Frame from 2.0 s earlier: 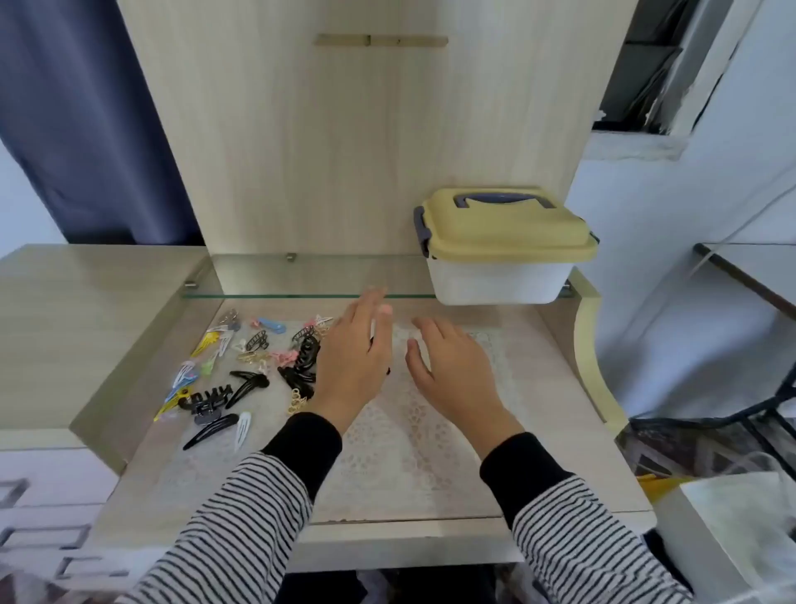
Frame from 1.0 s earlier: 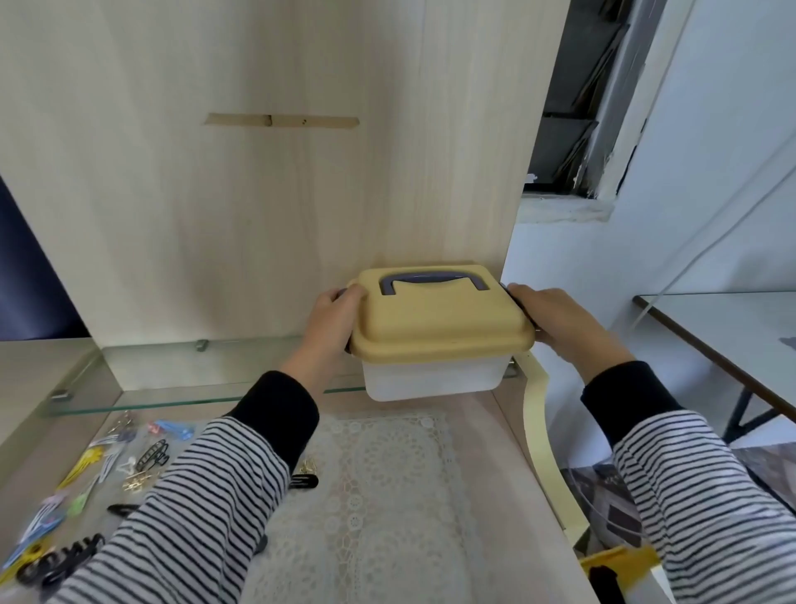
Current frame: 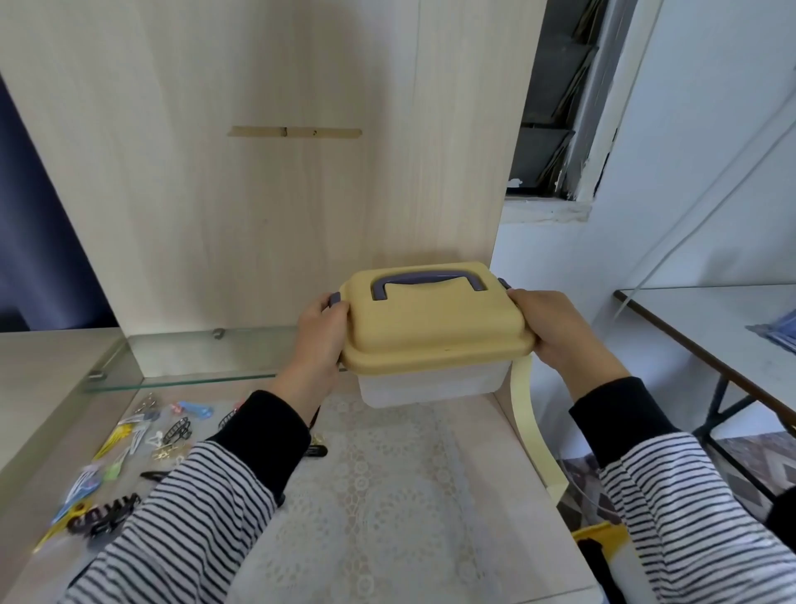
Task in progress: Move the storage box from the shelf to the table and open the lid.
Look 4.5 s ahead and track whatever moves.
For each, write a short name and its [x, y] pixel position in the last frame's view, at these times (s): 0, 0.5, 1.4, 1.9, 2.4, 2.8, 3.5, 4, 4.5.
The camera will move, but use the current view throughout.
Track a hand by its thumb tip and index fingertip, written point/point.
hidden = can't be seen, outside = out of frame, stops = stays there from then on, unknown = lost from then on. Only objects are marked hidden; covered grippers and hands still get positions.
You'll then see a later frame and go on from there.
white plastic storage box: [435, 377] [441, 464] [437, 495] stops
yellow lid with handle: [435, 316] [440, 392] [438, 431] [439, 430] [439, 432] [440, 432] [444, 413] [424, 331] [402, 331]
left hand: [345, 306]/[357, 300] [345, 373]/[346, 359] [344, 413]/[340, 408] [335, 438]/[347, 428] [342, 398]/[343, 412] [361, 410]/[359, 415] [361, 387]/[355, 396] [340, 321]/[337, 320] [329, 322]/[331, 320]
right hand: [506, 295]/[506, 301] [515, 366]/[506, 379] [505, 396]/[503, 410] [510, 428]/[492, 424] [530, 380]/[529, 401] [506, 392]/[519, 419] [509, 366]/[525, 391] [491, 303]/[504, 322] [454, 297]/[465, 316]

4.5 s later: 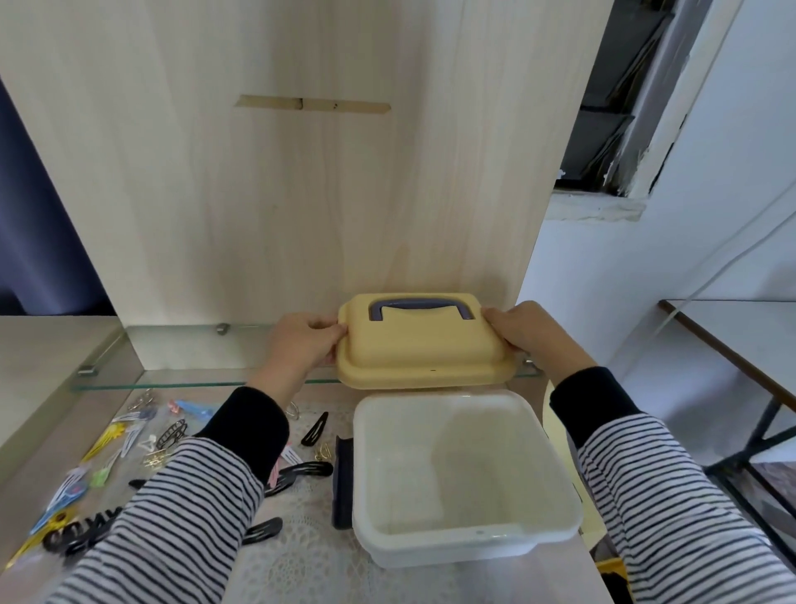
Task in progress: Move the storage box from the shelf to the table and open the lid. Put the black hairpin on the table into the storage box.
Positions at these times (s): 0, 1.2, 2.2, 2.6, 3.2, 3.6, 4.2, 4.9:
white plastic storage box: [460, 479] [460, 479] [458, 492] [458, 505] [441, 538] stops
yellow lid with handle: [424, 340] [424, 357] [420, 363] stops
left hand: [343, 325]/[344, 322] [344, 341]/[343, 328] [356, 425]/[365, 403] [351, 440]/[358, 406] [336, 449]/[357, 434] [325, 451]/[343, 426] [267, 446]/[287, 425] [79, 534]/[84, 503]
right hand: [486, 304]/[496, 326] [518, 334]/[529, 358] [528, 424]/[505, 392] [533, 433]/[508, 404] [527, 449]/[501, 435] [521, 451]/[497, 432] [521, 413]/[506, 408] [163, 471]/[191, 451]

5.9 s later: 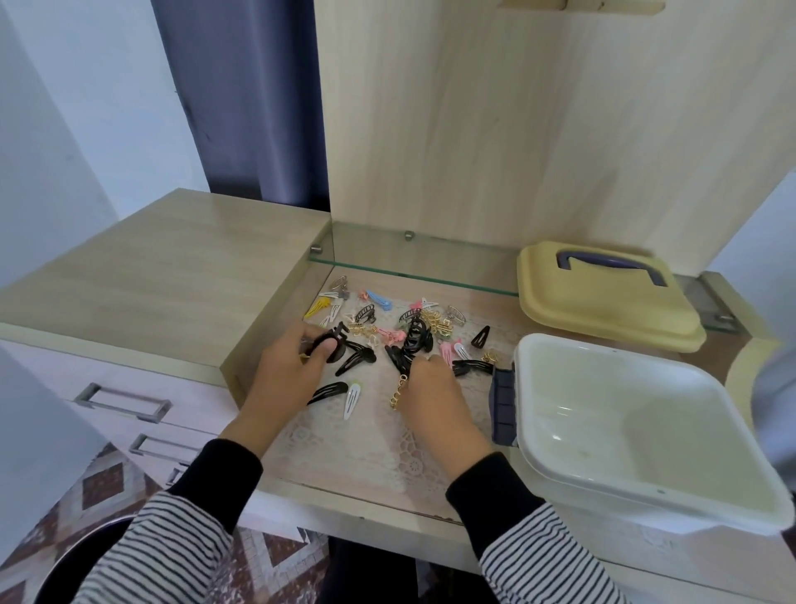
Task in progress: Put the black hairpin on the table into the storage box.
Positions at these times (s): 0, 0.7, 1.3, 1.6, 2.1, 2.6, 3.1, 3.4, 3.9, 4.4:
black claw hair clip: [326, 345] [362, 326] [398, 300] [529, 293] [598, 389] [552, 447] [555, 460] [564, 473] [562, 466] [562, 466]
gold chain-link hair clip: [399, 391] hidden hidden [576, 346] [631, 423] [600, 473] [595, 484] [597, 483] [590, 475] [590, 475]
left hand: [332, 341]/[328, 343] [375, 324]/[375, 315] [396, 290]/[392, 281] [523, 277]/[519, 267] [594, 368]/[595, 372] [557, 409]/[557, 416] [563, 445]/[562, 438] [571, 457]/[569, 450] [586, 379]/[602, 389] [403, 301]/[414, 292]
right hand: [415, 386]/[411, 378] [411, 387]/[413, 386] [430, 356]/[432, 353] [575, 333]/[570, 329] [630, 415]/[622, 409] [613, 461]/[590, 458] [603, 465]/[587, 465] [608, 458]/[587, 464] [602, 404]/[595, 415] [484, 295]/[481, 279]

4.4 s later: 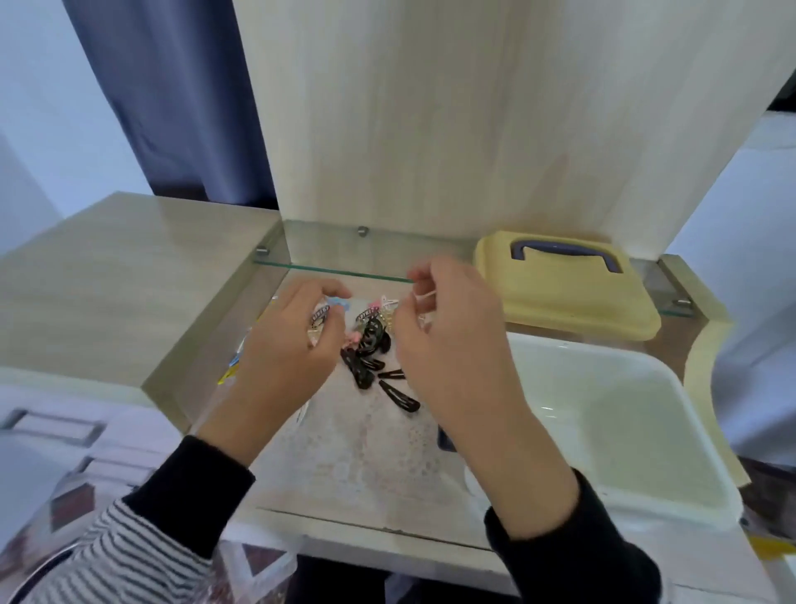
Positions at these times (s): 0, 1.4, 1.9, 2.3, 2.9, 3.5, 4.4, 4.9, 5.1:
black snap hairpin: hidden [314, 339] [439, 306] [557, 376] [568, 446] [565, 477] [559, 477] [553, 463] [553, 463]
black snap hairpin: hidden [338, 341] [495, 281] [591, 388] [610, 467] [587, 481] [584, 479] [577, 466] [577, 466]
left hand: [332, 304]/[344, 293] [313, 346]/[310, 340] [453, 296]/[457, 268] [567, 368]/[555, 344] [566, 432]/[565, 425] [562, 461]/[547, 443] [558, 452]/[549, 441] [563, 403]/[559, 389] [550, 349]/[555, 342]
right hand: [408, 295]/[404, 278] [361, 350]/[358, 324] [517, 272]/[494, 273] [601, 361]/[579, 377] [592, 427]/[593, 436] [581, 448]/[581, 444] [573, 443]/[570, 447] [565, 404]/[567, 403] [554, 353]/[554, 357]

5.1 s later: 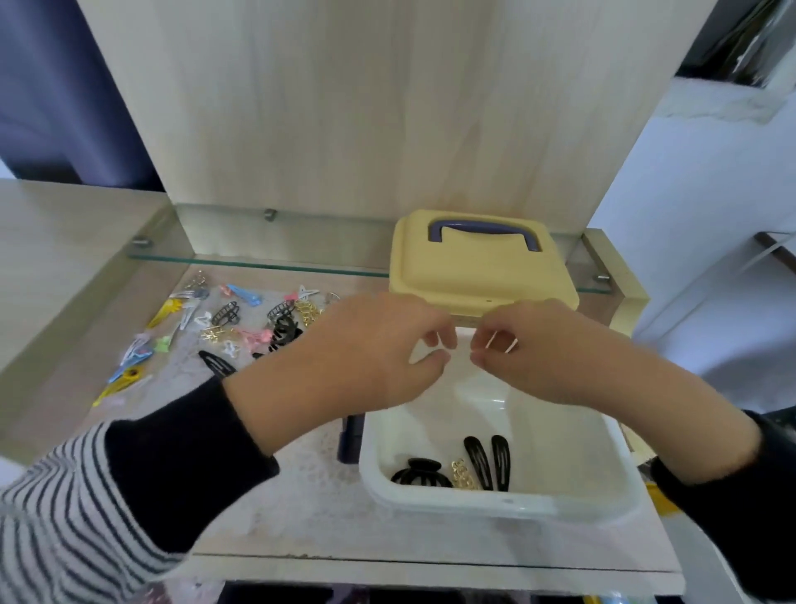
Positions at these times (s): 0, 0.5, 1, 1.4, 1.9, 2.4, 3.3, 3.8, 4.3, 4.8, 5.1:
black snap hairpin: [129, 433] [129, 433] [129, 433] [128, 429] [119, 402] [258, 336] [492, 357] [485, 416] [497, 426] [507, 437] [512, 461]
black snap hairpin: [253, 375] [253, 375] [253, 375] [254, 377] [235, 365] [346, 296] [534, 394] [528, 463] [528, 468] [537, 466] [536, 469]
left hand: [456, 345]/[464, 335] [193, 305]/[203, 294] [166, 398]/[177, 381] [177, 422]/[179, 404] [146, 379]/[159, 382] [290, 315]/[288, 293] [492, 340]/[494, 352] [462, 410]/[476, 405] [467, 410]/[488, 418] [484, 421]/[499, 415] [510, 439]/[510, 433]
right hand: [465, 348]/[467, 351] [240, 297]/[249, 283] [229, 386]/[247, 363] [245, 390]/[249, 380] [241, 356]/[231, 361] [360, 276]/[341, 284] [531, 367]/[525, 379] [520, 428]/[514, 436] [519, 425]/[524, 437] [523, 419]/[520, 425] [523, 421]/[510, 416]

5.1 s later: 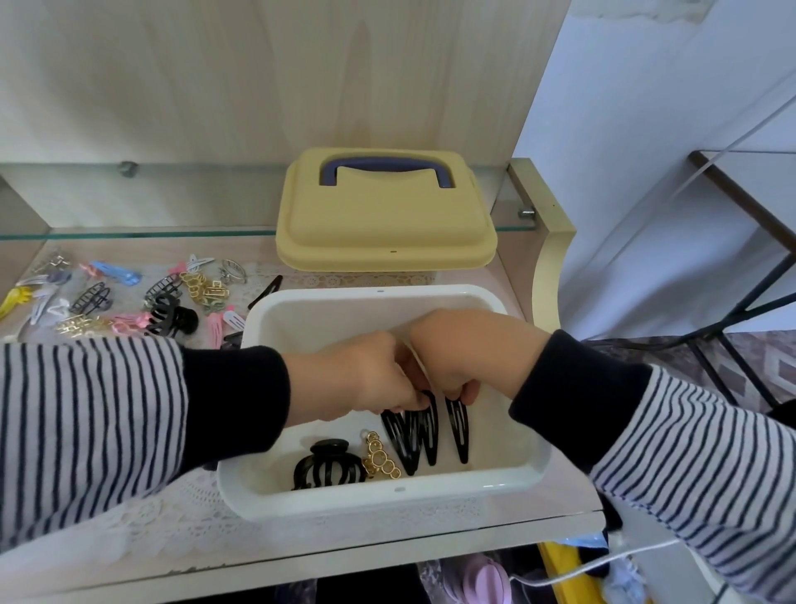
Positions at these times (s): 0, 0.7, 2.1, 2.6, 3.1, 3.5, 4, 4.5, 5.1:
black snap hairpin: [74, 362] [74, 362] [74, 362] [81, 369] [72, 373] [57, 346] [23, 327] [135, 242] [374, 390]
black snap hairpin: [156, 351] [156, 351] [156, 351] [156, 351] [156, 351] [130, 365] [86, 322] [263, 239] [432, 386]
left hand: [428, 402]/[427, 396] [402, 390]/[416, 379] [14, 360]/[29, 334] [69, 370]/[86, 354] [64, 375]/[79, 365] [45, 355]/[55, 337] [20, 315]/[24, 299] [133, 219]/[126, 185] [377, 376]/[378, 358]
right hand: [443, 380]/[433, 376] [431, 377]/[418, 376] [65, 330]/[94, 300] [161, 392]/[173, 370] [169, 391]/[168, 372] [148, 371]/[142, 342] [91, 342]/[75, 306] [277, 220]/[250, 225] [426, 354]/[413, 375]

